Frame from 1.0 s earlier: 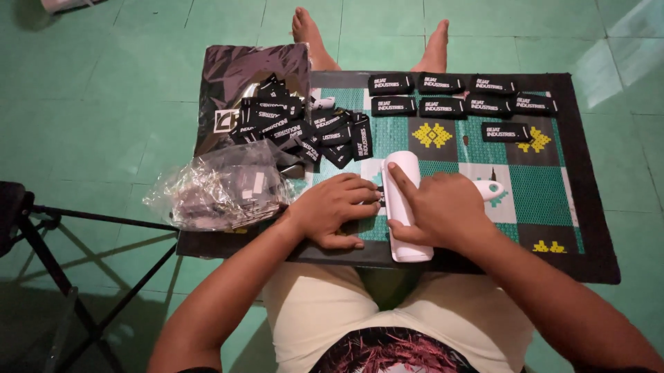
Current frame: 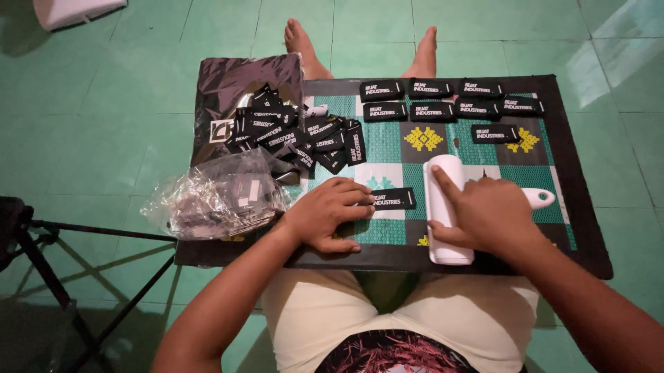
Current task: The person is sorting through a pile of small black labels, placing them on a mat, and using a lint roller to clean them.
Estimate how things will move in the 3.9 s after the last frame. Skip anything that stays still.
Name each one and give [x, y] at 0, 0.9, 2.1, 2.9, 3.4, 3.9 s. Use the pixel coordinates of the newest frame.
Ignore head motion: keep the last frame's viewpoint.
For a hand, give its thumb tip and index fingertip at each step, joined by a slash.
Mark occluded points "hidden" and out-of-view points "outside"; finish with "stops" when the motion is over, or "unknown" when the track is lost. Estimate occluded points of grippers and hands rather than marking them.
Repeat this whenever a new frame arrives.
white lint roller: [454, 208] [421, 212] [481, 200] stops
small black label with white lettering: [391, 199] [382, 200] [391, 198] [386, 197] [385, 198] [401, 190]
left hand: [363, 251]/[371, 216] [363, 251]/[371, 215] [360, 248]/[370, 214] [362, 249]/[372, 211] [363, 250]/[372, 213] [369, 213]/[355, 211]
right hand: [428, 227]/[436, 172] [399, 230]/[397, 175] [479, 211]/[478, 159] [402, 201]/[408, 180] [406, 191]/[407, 183] [415, 187]/[421, 184]

